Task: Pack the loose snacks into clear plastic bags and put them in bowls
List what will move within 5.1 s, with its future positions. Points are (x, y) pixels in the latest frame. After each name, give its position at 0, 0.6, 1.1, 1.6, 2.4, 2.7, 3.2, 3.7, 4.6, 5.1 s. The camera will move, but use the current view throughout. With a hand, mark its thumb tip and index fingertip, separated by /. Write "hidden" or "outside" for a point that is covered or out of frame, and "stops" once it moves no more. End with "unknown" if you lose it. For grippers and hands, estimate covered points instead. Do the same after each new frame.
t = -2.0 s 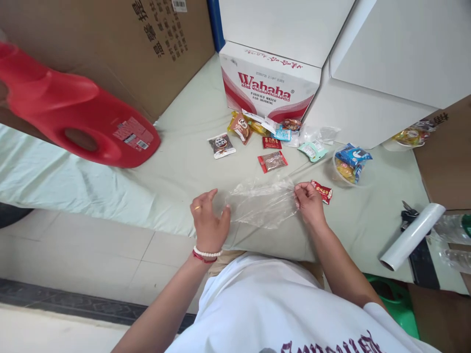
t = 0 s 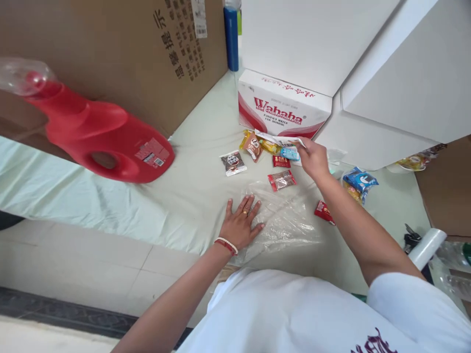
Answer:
clear plastic bag: (281, 224) (278, 237) (277, 237) (277, 234) (276, 233) (268, 231) (269, 234) (272, 233) (274, 223) (272, 214)
white snack packet: (291, 142) (313, 217) (275, 221) (275, 219) (275, 219) (275, 219) hidden hidden (274, 222) (274, 218)
white snack packet: (266, 136) (266, 136) (266, 136) (266, 136) (276, 184) (269, 219) (269, 221) (277, 213) (274, 221) (274, 217)
left hand: (263, 223)/(261, 203) (259, 222)/(259, 202) (253, 218)/(253, 200) (249, 218)/(247, 198) (249, 218)/(249, 198) (250, 218)/(249, 199) (250, 218)/(247, 199) (250, 218)/(248, 199) (235, 236)/(237, 238) (244, 221)/(242, 223)
right hand: (296, 145)/(290, 140) (323, 218)/(311, 214) (296, 219)/(280, 215) (276, 193)/(272, 195) (285, 190)/(281, 185) (276, 231)/(271, 211) (280, 229)/(276, 213) (286, 223)/(284, 211) (306, 228)/(302, 228) (295, 206)/(293, 208)

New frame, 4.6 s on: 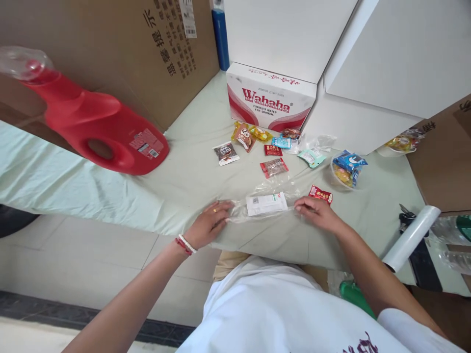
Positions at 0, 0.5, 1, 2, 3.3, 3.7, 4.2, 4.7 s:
clear plastic bag: (266, 206) (263, 199) (259, 189) (254, 200) (263, 204) (282, 212) (346, 202) (364, 168)
white snack packet: (266, 205) (267, 203) (265, 201) (259, 200) (264, 203) (281, 212) (344, 203) (364, 169)
white snack packet: (266, 203) (267, 202) (265, 200) (260, 200) (264, 203) (279, 212) (341, 203) (364, 169)
left hand: (228, 219)/(231, 223) (236, 205)/(235, 209) (236, 191)/(225, 174) (225, 195)/(227, 197) (266, 198)/(260, 203) (284, 216)/(286, 215) (277, 207)/(282, 198) (255, 211)/(255, 203)
right hand: (297, 208)/(294, 210) (287, 191)/(286, 193) (266, 174)/(260, 163) (268, 211)/(256, 208) (271, 198)/(267, 200) (284, 215)/(281, 210) (349, 207)/(349, 197) (367, 173)/(366, 168)

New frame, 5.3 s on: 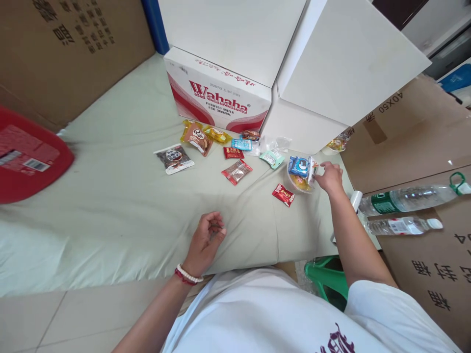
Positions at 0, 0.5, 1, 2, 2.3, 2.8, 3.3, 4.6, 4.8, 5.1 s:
clear plastic bag: (269, 144) (269, 144) (269, 144) (262, 176) (249, 197) (243, 198) (237, 205) (245, 240) (248, 235) (256, 219)
small clear plastic pouch: hidden hidden hidden (264, 175) (250, 192) (255, 171) (251, 172) stops
left hand: (225, 228)/(221, 215) (227, 228)/(222, 216) (227, 226)/(229, 223) (238, 210)/(239, 212) (252, 205)/(247, 207) (238, 213)/(234, 217) (245, 227)/(236, 233) (222, 268)/(216, 281) (245, 229)/(244, 229) (262, 220)/(260, 223)
right hand: (315, 173)/(319, 165) (309, 161)/(306, 165) (332, 151)/(321, 152) (269, 178)/(269, 178) (259, 202)/(259, 202) (270, 182)/(270, 180) (249, 224)/(247, 226) (271, 217)/(271, 219) (268, 223)/(267, 224) (266, 225)/(264, 223)

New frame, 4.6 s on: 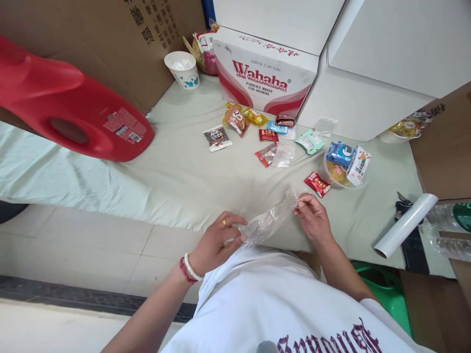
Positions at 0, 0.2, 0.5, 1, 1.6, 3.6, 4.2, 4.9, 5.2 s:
clear plastic bag: (269, 220) (272, 216) (283, 202) (263, 203) (256, 204) (230, 197) (213, 197) (236, 194) (240, 200)
left hand: (245, 237)/(239, 246) (270, 208)/(268, 208) (288, 203)/(286, 206) (241, 179)/(235, 183) (245, 184)/(243, 195) (192, 182)/(201, 192) (181, 190)/(198, 196) (180, 201)/(196, 207) (200, 220)/(195, 223)
right hand: (299, 203)/(298, 205) (294, 207)/(292, 209) (291, 209)/(289, 206) (290, 185)/(293, 188) (272, 181)/(276, 183) (277, 170)/(278, 177) (257, 181)/(256, 190) (279, 166)/(283, 169) (268, 165)/(271, 165)

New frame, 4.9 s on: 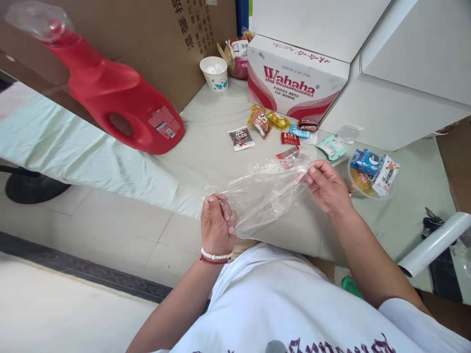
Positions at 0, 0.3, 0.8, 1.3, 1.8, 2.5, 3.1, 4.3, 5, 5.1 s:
clear plastic bag: (263, 192) (263, 199) (275, 196) (265, 196) (263, 194) (260, 203) (266, 191) (273, 196) (269, 195) (259, 194)
light brown snack packet: (261, 123) (261, 123) (261, 123) (261, 123) (261, 123) (263, 195) (263, 195) (258, 195) (265, 193) (258, 194)
left hand: (214, 193)/(225, 201) (226, 214)/(220, 216) (255, 197)/(260, 187) (245, 195)/(247, 179) (240, 200)/(242, 187) (233, 233)/(239, 213) (233, 185)/(235, 186) (248, 194)/(246, 197) (265, 195)/(255, 185) (264, 195)/(258, 188)
right hand: (309, 169)/(310, 171) (294, 166)/(296, 167) (297, 164)/(294, 162) (301, 213)/(291, 201) (262, 129)/(264, 114) (275, 236)/(270, 216) (296, 185)/(295, 190) (265, 210)/(249, 204) (280, 193)/(275, 190) (269, 194)/(264, 191)

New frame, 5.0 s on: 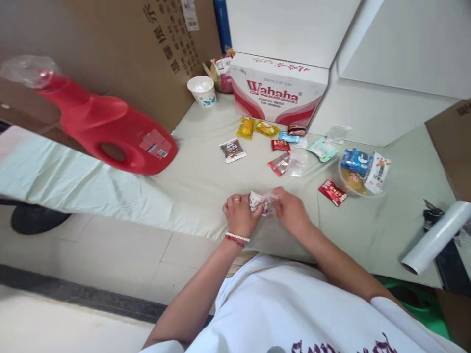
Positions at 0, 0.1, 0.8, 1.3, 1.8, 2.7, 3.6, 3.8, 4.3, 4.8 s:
clear plastic bag: (263, 204) (253, 204) (374, 185) (358, 173) (370, 172) hidden (427, 130) stops
light brown snack packet: (260, 203) (253, 205) (372, 184) (357, 173) (370, 172) hidden (427, 130) stops
clear bowl with blue snack packet: (361, 174) (361, 174) (361, 174) (361, 174) (361, 174) hidden (423, 135) stops
dark brown and white snack packet: (233, 150) (233, 150) (233, 150) (233, 150) (233, 150) (233, 150) (233, 150) (233, 150) (233, 150) (269, 148)
left hand: (259, 205)/(249, 196) (258, 205)/(251, 199) (261, 221)/(258, 209) (254, 222)/(257, 218) (255, 220)/(258, 218) (254, 220)/(257, 218) (254, 221)/(259, 219) (247, 219)/(254, 218) (233, 127)/(232, 121) (274, 146)/(273, 148)
right hand: (273, 202)/(268, 199) (262, 204)/(258, 202) (385, 179)/(373, 171) (373, 163)/(370, 165) (368, 191)/(374, 177) unknown

